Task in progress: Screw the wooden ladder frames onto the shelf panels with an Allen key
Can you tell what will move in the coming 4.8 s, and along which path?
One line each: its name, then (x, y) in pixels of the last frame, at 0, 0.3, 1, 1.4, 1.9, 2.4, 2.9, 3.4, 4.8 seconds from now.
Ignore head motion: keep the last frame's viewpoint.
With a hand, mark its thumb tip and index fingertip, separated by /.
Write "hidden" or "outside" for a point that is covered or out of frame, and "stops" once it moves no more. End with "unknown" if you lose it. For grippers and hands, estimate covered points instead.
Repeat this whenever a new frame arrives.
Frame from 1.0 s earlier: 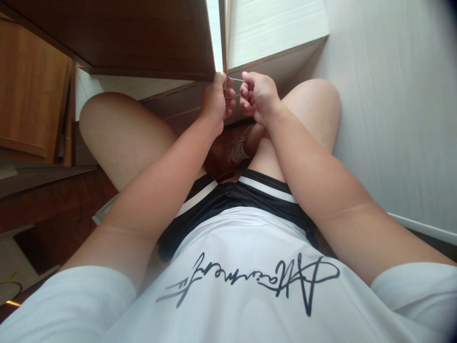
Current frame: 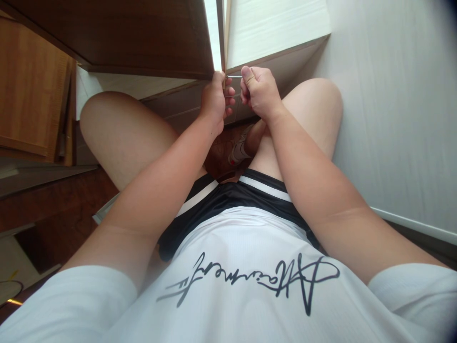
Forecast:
right hand: (242, 65)/(246, 93) (242, 64)/(246, 92) (245, 55)/(243, 94) (241, 61)/(248, 93) (243, 58)/(247, 93) (245, 54)/(243, 94) (246, 64)/(251, 90) (248, 53)/(249, 92) (246, 65)/(248, 90)

